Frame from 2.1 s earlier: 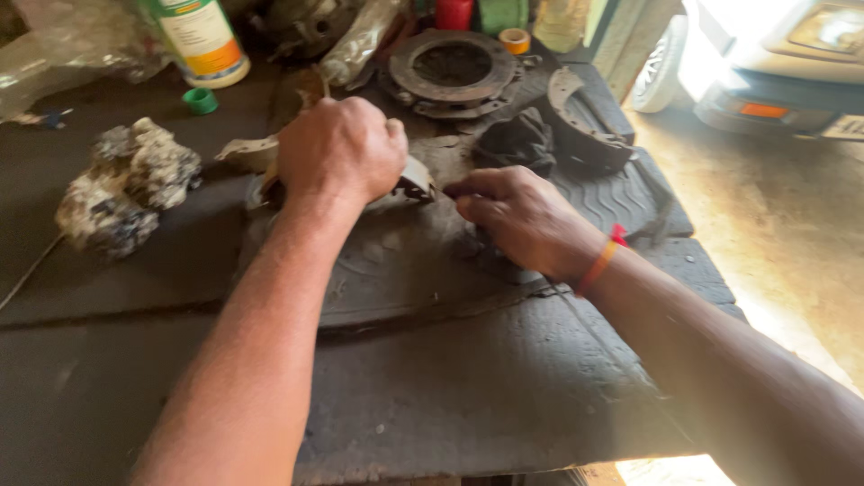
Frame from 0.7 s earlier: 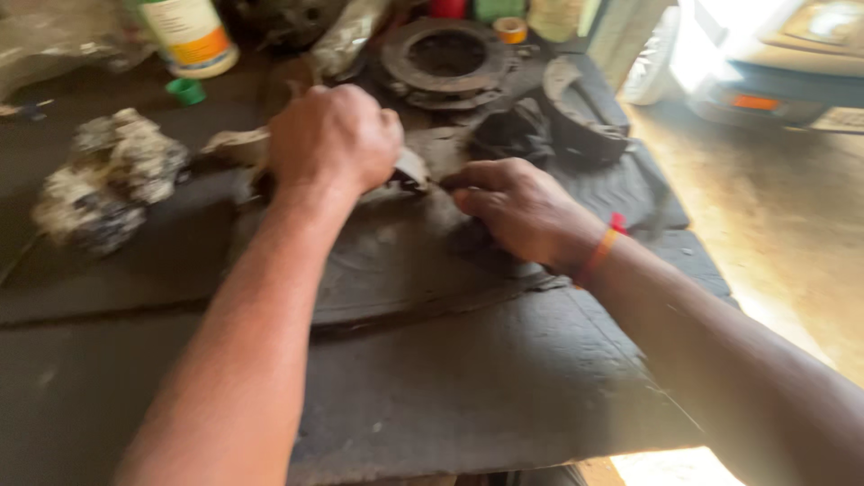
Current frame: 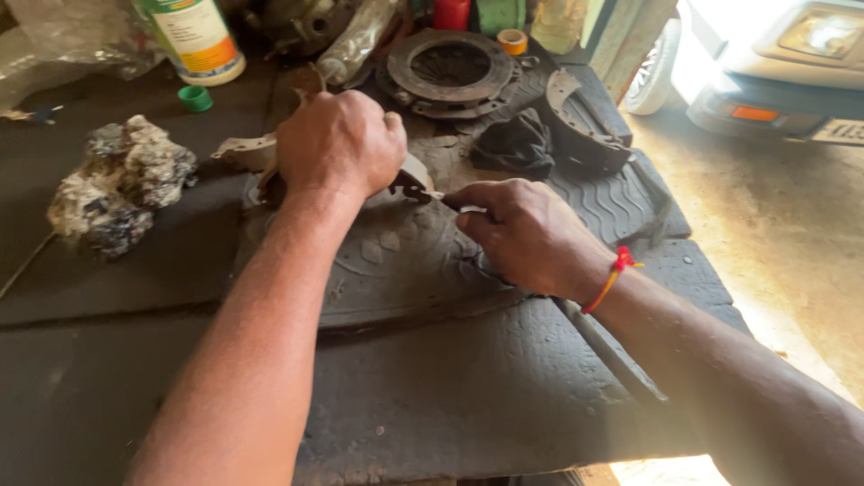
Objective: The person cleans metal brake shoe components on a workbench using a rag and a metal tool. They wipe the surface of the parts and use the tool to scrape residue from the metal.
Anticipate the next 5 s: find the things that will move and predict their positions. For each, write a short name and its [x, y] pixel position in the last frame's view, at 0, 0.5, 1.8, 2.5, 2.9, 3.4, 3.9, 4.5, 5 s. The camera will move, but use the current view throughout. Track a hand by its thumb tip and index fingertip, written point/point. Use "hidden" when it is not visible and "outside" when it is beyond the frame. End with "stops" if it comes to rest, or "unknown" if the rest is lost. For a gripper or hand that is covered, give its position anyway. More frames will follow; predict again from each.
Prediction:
flat hacksaw blade: [570, 311] [570, 304] [563, 297] [573, 298] [569, 304] [555, 295] [544, 290] [574, 300] [498, 328]
left hand: [391, 114]/[370, 140] [395, 107]/[371, 134] [388, 109]/[369, 135] [397, 112]/[375, 140] [394, 113]/[374, 144] [397, 119]/[374, 143] [413, 140]/[382, 167] [415, 138]/[385, 153] [412, 132]/[380, 148]
right hand: [465, 220]/[454, 200] [458, 215]/[448, 193] [460, 213]/[448, 194] [464, 216]/[452, 198] [455, 208]/[448, 190] [444, 194]/[438, 183] [452, 195]/[445, 186] [469, 225]/[462, 195] [445, 218]/[448, 185]

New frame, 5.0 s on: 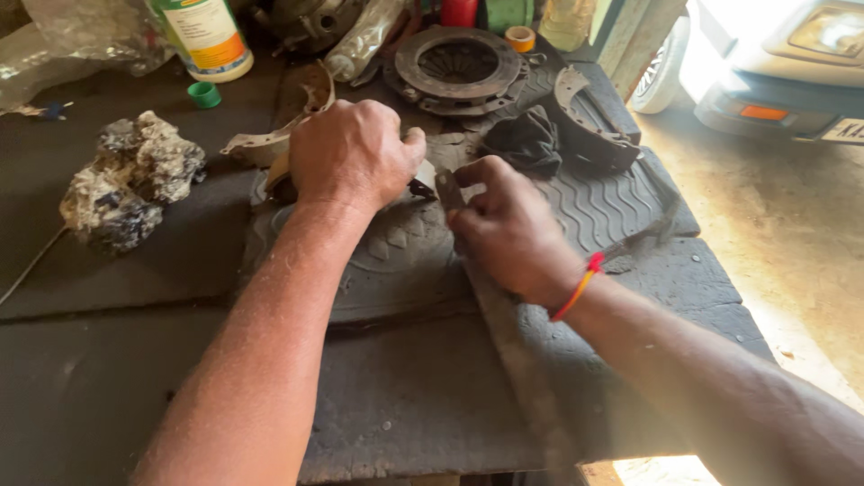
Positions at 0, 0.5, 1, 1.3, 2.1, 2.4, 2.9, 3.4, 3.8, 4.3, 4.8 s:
flat hacksaw blade: [502, 324] [501, 326] [505, 325] [508, 318] [503, 306] [503, 308] [503, 312] [501, 311] [499, 304] [526, 301] [556, 286]
left hand: [420, 129]/[388, 144] [414, 125]/[376, 147] [415, 123]/[380, 142] [410, 123]/[379, 142] [400, 121]/[380, 144] [403, 121]/[379, 141] [401, 121]/[375, 144] [405, 122]/[374, 142] [404, 122]/[374, 145] [425, 124]/[377, 156] [437, 148]/[389, 151]
right hand: [452, 214]/[455, 182] [455, 209]/[457, 182] [463, 206]/[469, 175] [456, 204]/[458, 177] [454, 202]/[461, 166] [455, 203]/[459, 167] [457, 201]/[458, 168] [453, 203]/[456, 173] [452, 193]/[453, 162] [462, 189]/[458, 159] [480, 182]/[478, 146]

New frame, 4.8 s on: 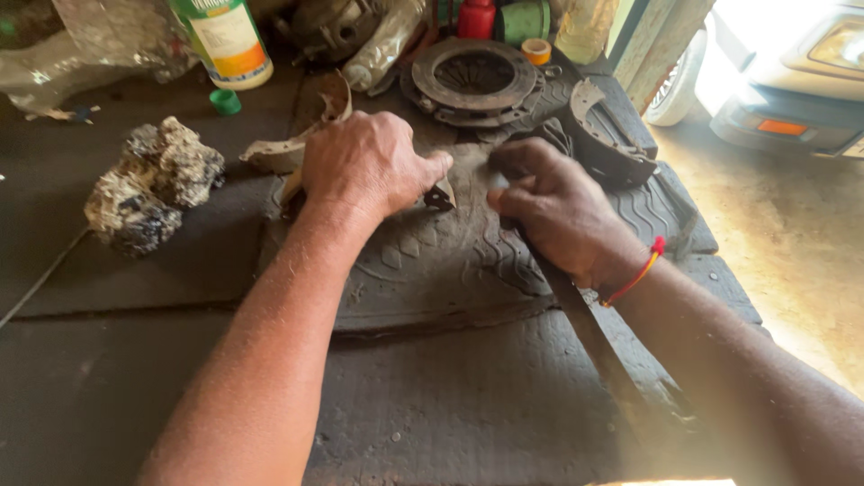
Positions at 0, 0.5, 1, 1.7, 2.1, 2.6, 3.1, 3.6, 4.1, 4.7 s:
curved metal brake shoe: [436, 193] [437, 195] [439, 195] [441, 196] [436, 194] [440, 191] [415, 184] [390, 201] [407, 217] [397, 218]
flat hacksaw blade: [570, 300] [592, 300] [610, 311] [599, 306] [587, 316] [591, 307] [601, 286] [615, 291] [613, 300] [585, 307]
left hand: [449, 160]/[401, 162] [446, 164]/[401, 156] [447, 163]/[402, 157] [444, 165]/[402, 160] [440, 166]/[398, 166] [449, 164]/[404, 170] [430, 164]/[387, 167] [424, 157]/[402, 174] [432, 160]/[405, 189] [428, 158]/[413, 178]
right hand: [493, 193]/[490, 157] [482, 212]/[477, 209] [482, 219]/[470, 204] [486, 224]/[479, 205] [476, 229]/[470, 216] [483, 207]/[476, 197] [513, 186]/[501, 167] [512, 199]/[511, 175] [503, 213]/[499, 192] [477, 217]/[468, 195]

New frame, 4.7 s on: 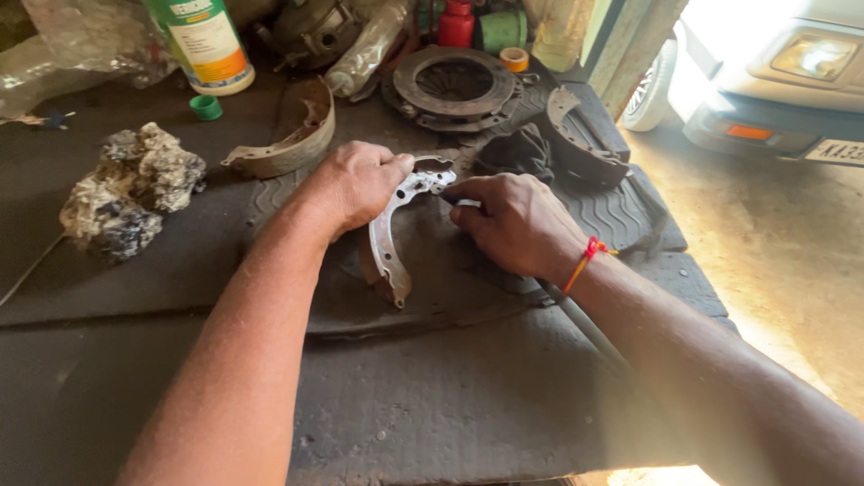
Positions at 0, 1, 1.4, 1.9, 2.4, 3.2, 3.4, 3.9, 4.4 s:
curved metal brake shoe: [383, 219] [390, 229] [391, 227] [388, 231] [387, 234] [392, 223] [386, 199] [387, 176] [397, 208]
flat hacksaw blade: [563, 302] [558, 309] [555, 313] [549, 315] [532, 320] [557, 305] [570, 289] [562, 299] [560, 280]
left hand: [413, 160]/[398, 180] [420, 160]/[403, 181] [420, 159]/[405, 178] [420, 160]/[403, 180] [413, 148]/[402, 180] [411, 152]/[397, 177] [400, 130]/[389, 173] [400, 114]/[385, 151] [408, 155]/[405, 185]
right hand: [460, 217]/[452, 196] [454, 216]/[448, 195] [454, 213]/[449, 191] [451, 217]/[445, 197] [434, 223]/[432, 206] [439, 226]/[435, 215] [472, 209]/[468, 183] [469, 232]/[460, 203] [487, 211]/[484, 177]

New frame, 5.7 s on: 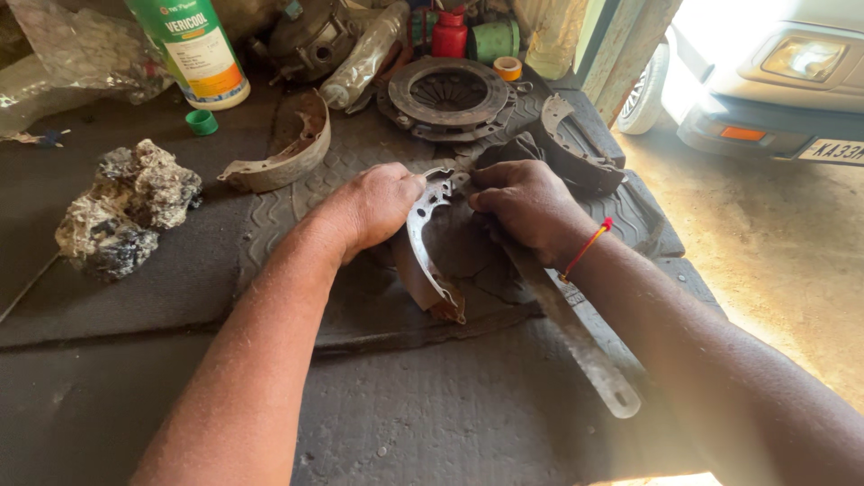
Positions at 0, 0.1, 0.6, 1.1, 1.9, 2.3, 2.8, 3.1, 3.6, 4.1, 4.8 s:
curved metal brake shoe: [416, 232] [412, 232] [401, 232] [332, 194] [384, 223] [381, 222] [388, 218] [386, 220] [384, 227] [390, 227] [386, 221]
flat hacksaw blade: [543, 289] [546, 289] [552, 293] [449, 320] stops
black rag: [512, 150] [512, 150] [512, 150] [492, 168] [391, 232] [400, 227] [500, 141] [410, 217] [441, 174] [434, 196] [469, 198]
left hand: [418, 180]/[412, 192] [418, 179]/[411, 189] [414, 176]/[412, 195] [336, 135]/[335, 144] [403, 167]/[407, 188] [403, 165]/[406, 188] [400, 163]/[410, 189] [400, 165]/[410, 188] [401, 165]/[413, 181] [408, 167]/[419, 190] [403, 165]/[412, 191]
right hand: [469, 201]/[466, 184] [467, 206]/[461, 190] [456, 206]/[445, 187] [492, 170]/[491, 150] [414, 255]/[395, 233] [415, 240]/[394, 228] [538, 107]/[532, 106] [416, 240]/[402, 197] [473, 184]/[464, 149] [465, 213]/[443, 184] [491, 196]/[468, 185]

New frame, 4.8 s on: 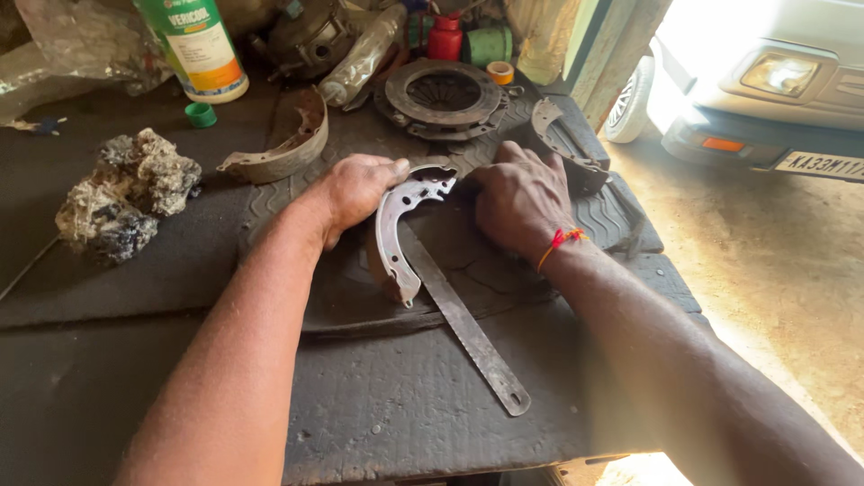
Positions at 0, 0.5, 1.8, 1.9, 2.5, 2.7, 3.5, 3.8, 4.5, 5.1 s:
curved metal brake shoe: [386, 217] [387, 222] [386, 227] [385, 238] [384, 187] [416, 170] [424, 180] [417, 193] [390, 190] [385, 180]
black rag: [468, 196] [414, 212] [369, 227] [377, 218] [526, 143] [527, 137] [488, 177] [441, 186] [428, 179] [428, 187]
left hand: [405, 164]/[412, 190] [409, 165]/[412, 192] [400, 140]/[421, 179] [398, 143]/[415, 179] [396, 201]/[401, 175] [391, 199]/[423, 169] [407, 189]/[418, 172] [431, 245]/[421, 166] [393, 225]/[396, 192] [377, 145]/[397, 130]
right hand: [488, 197]/[466, 186] [428, 221]/[407, 188] [417, 257]/[363, 242] [423, 241]/[372, 227] [556, 126]/[548, 111] [549, 125]/[545, 101] [473, 194]/[472, 170] [450, 185]/[434, 152] [453, 200]/[422, 172] [415, 212]/[416, 158]

